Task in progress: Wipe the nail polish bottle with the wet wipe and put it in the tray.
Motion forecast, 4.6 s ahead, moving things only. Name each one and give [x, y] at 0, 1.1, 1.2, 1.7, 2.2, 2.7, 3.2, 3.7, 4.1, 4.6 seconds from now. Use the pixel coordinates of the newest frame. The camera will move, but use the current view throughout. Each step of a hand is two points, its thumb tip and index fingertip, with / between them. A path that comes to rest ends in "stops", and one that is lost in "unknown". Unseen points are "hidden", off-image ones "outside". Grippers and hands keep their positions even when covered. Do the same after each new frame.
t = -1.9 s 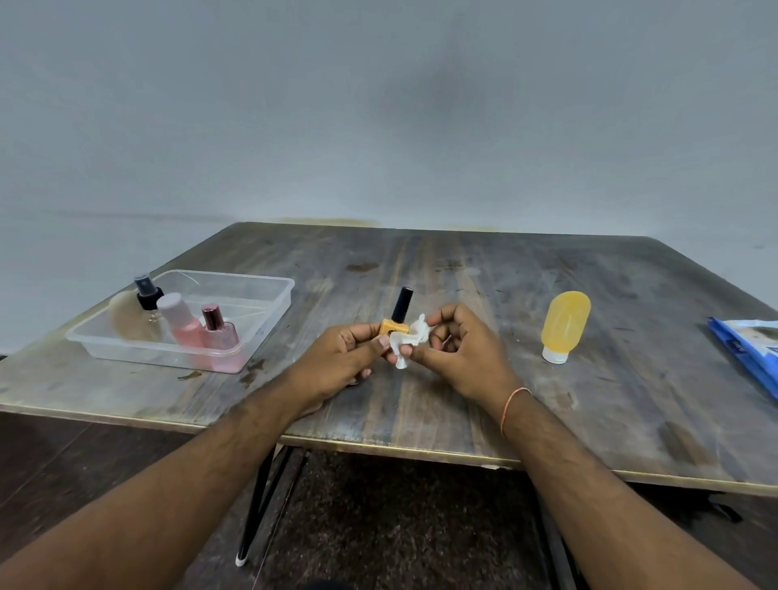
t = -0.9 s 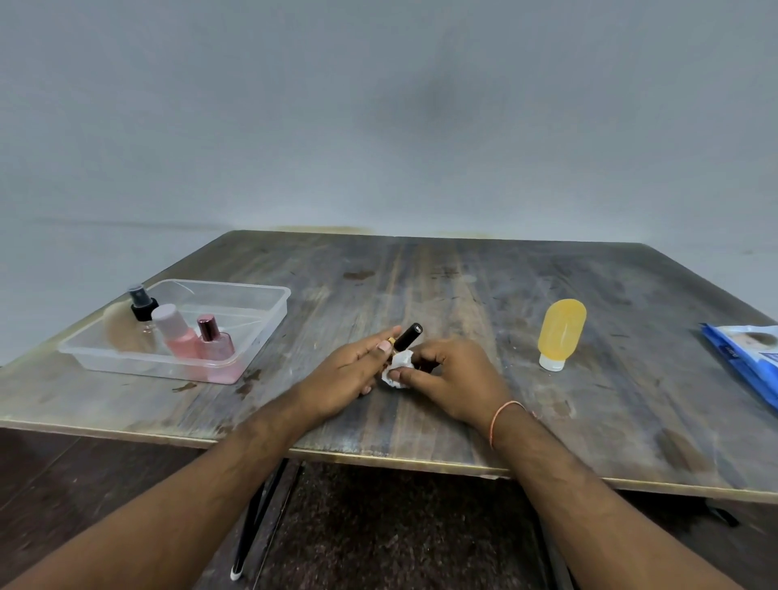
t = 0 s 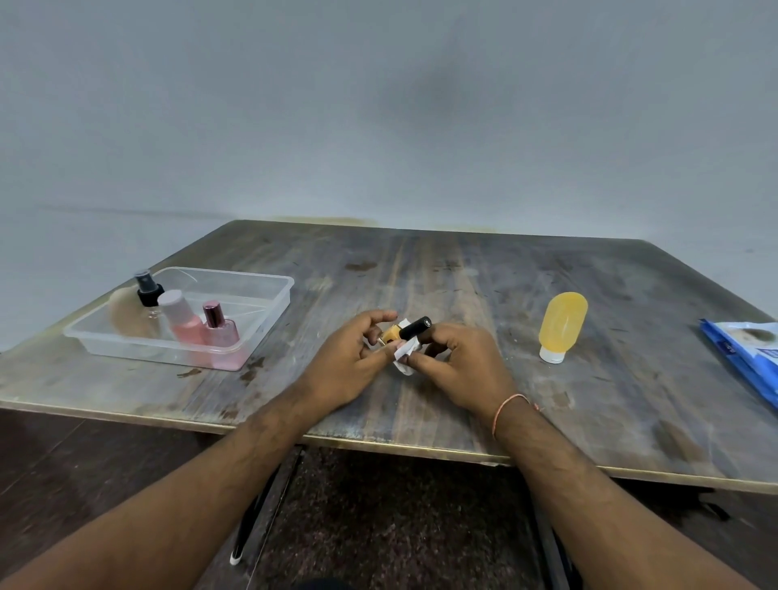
yellow nail polish bottle with black cap: [401, 333] [392, 342] [385, 340] [396, 339] [397, 333] [401, 337] [403, 345] [392, 354] [394, 329] [395, 325]
white wet wipe: [406, 353] [415, 330] [412, 338] [418, 342] [422, 337] [434, 315] [417, 331] [418, 338] [427, 336] [426, 374]
left hand: [400, 342]/[397, 315] [388, 327]/[398, 346] [383, 326]/[394, 333] [395, 352]/[396, 331] [400, 361]/[403, 327] [398, 353]/[403, 339] [402, 356]/[414, 337] [397, 356]/[402, 338] [393, 345]/[392, 322] [388, 340]/[393, 320]
right hand: [408, 354]/[413, 350] [415, 336]/[413, 325] [409, 342]/[409, 340] [401, 357]/[404, 339] [409, 345]/[408, 333] [433, 322]/[425, 316] [413, 340]/[417, 333] [404, 349]/[415, 347] [416, 348]/[421, 338] [412, 338]/[410, 326]

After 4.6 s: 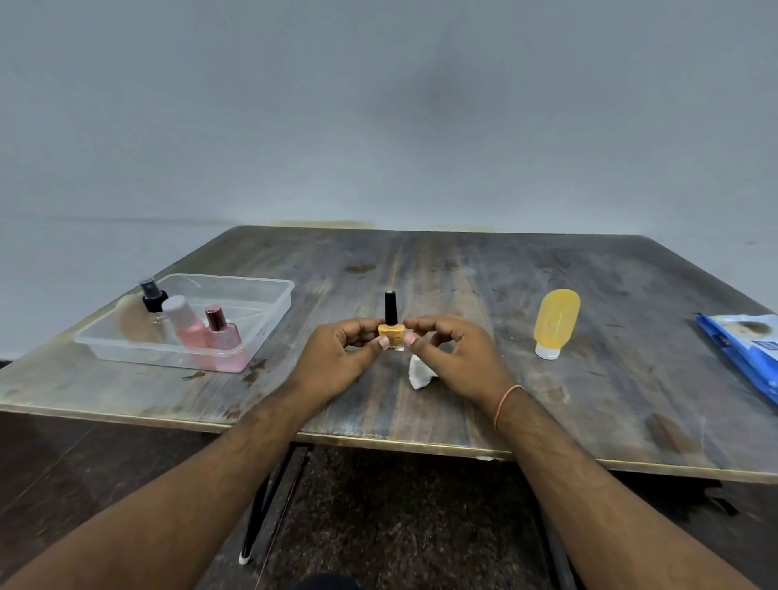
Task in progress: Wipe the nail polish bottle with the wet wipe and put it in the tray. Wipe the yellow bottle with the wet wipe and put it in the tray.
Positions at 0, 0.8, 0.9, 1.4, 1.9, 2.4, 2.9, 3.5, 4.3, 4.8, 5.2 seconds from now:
yellow nail polish bottle with black cap: [391, 325] [386, 307] [374, 299] [159, 233] [65, 250] [108, 303] [115, 323] [123, 334] stops
white wet wipe: [421, 372] [421, 372] [421, 372] [421, 372] [421, 372] [421, 372] [421, 372] [421, 372] [421, 372] [421, 372] [436, 352]
left hand: [385, 339]/[390, 320] [378, 342]/[381, 294] [355, 330]/[368, 293] [154, 260]/[155, 232] [68, 273]/[67, 265] [108, 314]/[104, 308] [101, 323]/[120, 331] [86, 294]/[106, 276] [350, 327]/[344, 267] [418, 381]/[426, 341] [420, 376]/[423, 358]
right hand: [408, 337]/[406, 326] [368, 320]/[382, 313] [348, 305]/[368, 309] [148, 239]/[171, 246] [35, 231]/[68, 247] [94, 275]/[126, 297] [109, 304]/[131, 315] [84, 270]/[112, 284] [348, 317]/[351, 278] [430, 383]/[429, 345] [442, 357]/[447, 360]

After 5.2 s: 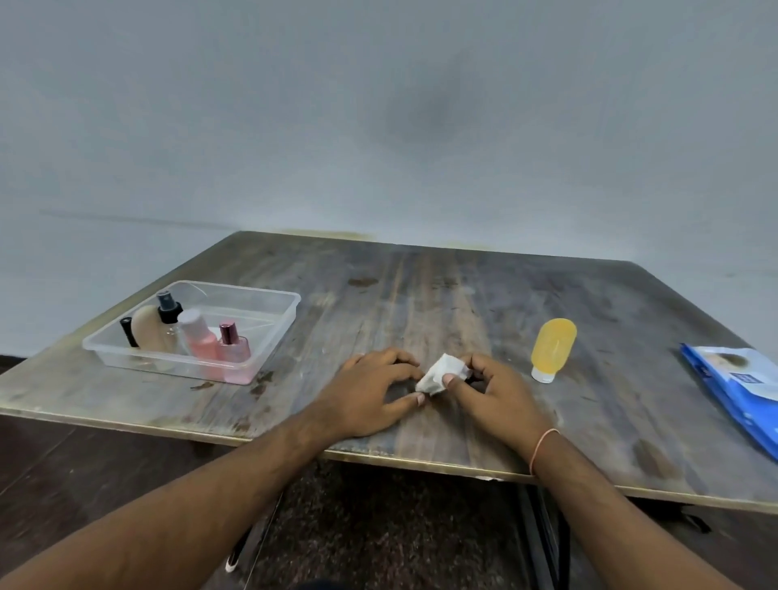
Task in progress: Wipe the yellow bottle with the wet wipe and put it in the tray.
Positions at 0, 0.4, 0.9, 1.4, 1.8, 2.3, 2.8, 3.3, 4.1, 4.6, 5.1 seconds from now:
white wet wipe: [440, 373] [469, 375] [577, 380] [565, 367] [512, 348] [469, 333] [444, 339] [436, 333] [441, 328] [412, 356] [425, 341]
yellow squeeze bottle with white cap: [552, 349] [552, 349] [552, 349] [514, 325] [406, 338] [422, 347] [424, 348] [424, 356] [428, 357] [428, 340] [421, 344]
left hand: [423, 395]/[425, 377] [428, 386]/[433, 383] [541, 386]/[521, 360] [524, 353]/[505, 361] [399, 364]/[376, 378] [409, 372]/[385, 380] [409, 370]/[386, 380] [411, 374]/[392, 383] [412, 376]/[401, 379] [405, 368]/[398, 378] [404, 358]/[388, 380]
right hand: [445, 377]/[449, 381] [473, 375]/[471, 370] [581, 374]/[582, 376] [573, 368]/[569, 359] [517, 348]/[518, 343] [473, 332]/[472, 326] [451, 352]/[448, 339] [450, 350]/[446, 338] [453, 345]/[449, 333] [427, 369]/[417, 358] [437, 359]/[430, 346]

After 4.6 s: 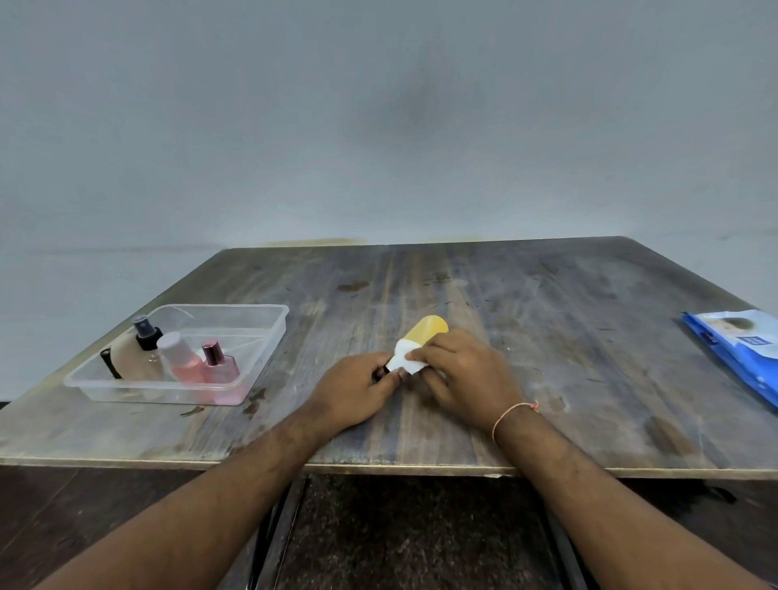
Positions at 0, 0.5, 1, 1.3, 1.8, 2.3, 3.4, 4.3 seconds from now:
white wet wipe: [407, 356] [419, 340] [436, 325] [415, 346] [440, 321] [407, 351] [432, 340] [444, 318]
left hand: [401, 370]/[395, 381] [398, 359]/[384, 384] [398, 358]/[391, 382] [399, 358]/[395, 381] [404, 366]/[396, 384] [406, 371]/[411, 358] [407, 382]/[397, 361] [413, 388]/[413, 358]
right hand: [423, 368]/[412, 358] [433, 357]/[424, 344] [448, 343]/[439, 329] [429, 363]/[418, 351] [453, 341]/[447, 326] [425, 364]/[413, 352] [441, 345]/[431, 334] [458, 332]/[446, 316]

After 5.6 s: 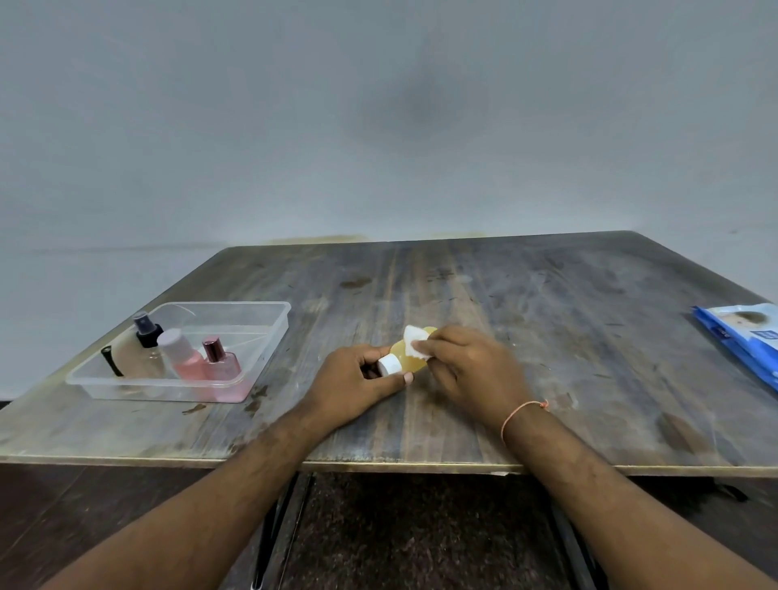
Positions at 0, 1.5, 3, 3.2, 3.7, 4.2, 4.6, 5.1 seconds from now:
white wet wipe: [416, 341] [410, 343] [432, 326] [428, 330] [421, 333] [414, 341] [443, 318] [414, 343]
yellow squeeze bottle with white cap: [410, 353] [409, 331] [415, 334] [414, 337] [411, 333] [412, 327] [418, 337] [420, 338]
left hand: [408, 376]/[406, 352] [392, 350]/[397, 364] [405, 361]/[412, 363] [408, 367]/[412, 357] [402, 354]/[407, 359] [404, 353]/[409, 354] [405, 371]/[404, 341] [404, 372]/[405, 335]
right hand: [435, 358]/[419, 344] [426, 358]/[410, 345] [446, 343]/[432, 326] [444, 347]/[428, 329] [438, 349]/[423, 335] [435, 354]/[418, 341] [455, 337]/[444, 318] [431, 359]/[413, 344]

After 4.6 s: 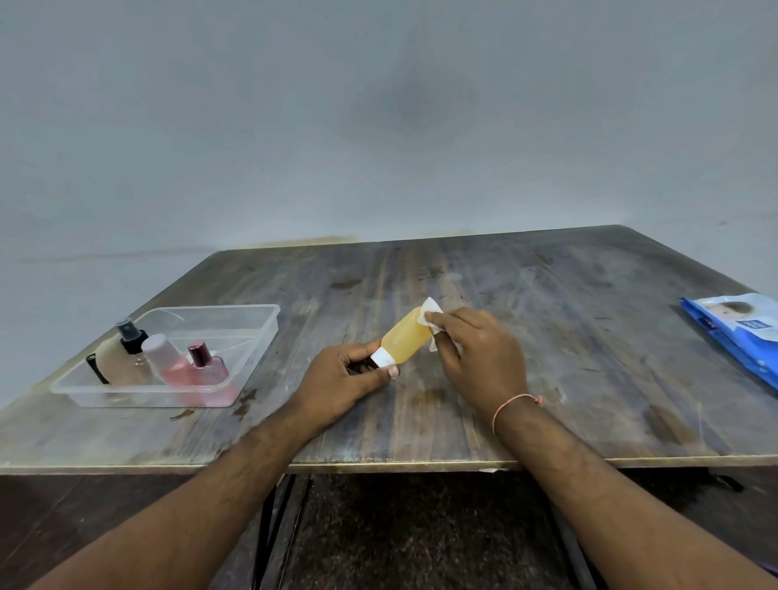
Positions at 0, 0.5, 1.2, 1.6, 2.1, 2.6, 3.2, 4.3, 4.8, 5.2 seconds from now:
white wet wipe: [430, 316] [402, 342] [393, 347] [428, 319] [399, 343] [442, 312] [427, 311] [436, 314] [429, 336] [432, 340]
yellow squeeze bottle with white cap: [406, 336] [408, 337] [409, 335] [407, 341] [404, 332] [400, 332] [391, 331] [398, 327] [385, 317] [391, 317]
left hand: [394, 370]/[392, 340] [393, 371]/[393, 335] [393, 372]/[392, 337] [394, 368]/[395, 345] [385, 348]/[391, 358] [367, 336]/[384, 364] [350, 323]/[371, 367] [361, 327]/[373, 372] [362, 328]/[372, 352] [375, 344]/[379, 336]
right hand: [443, 334]/[432, 316] [419, 357]/[401, 342] [413, 362]/[392, 351] [440, 331]/[429, 318] [416, 357]/[401, 348] [454, 323]/[446, 313] [447, 320]/[435, 309] [449, 323]/[439, 314] [439, 340]/[437, 330] [423, 358]/[429, 342]

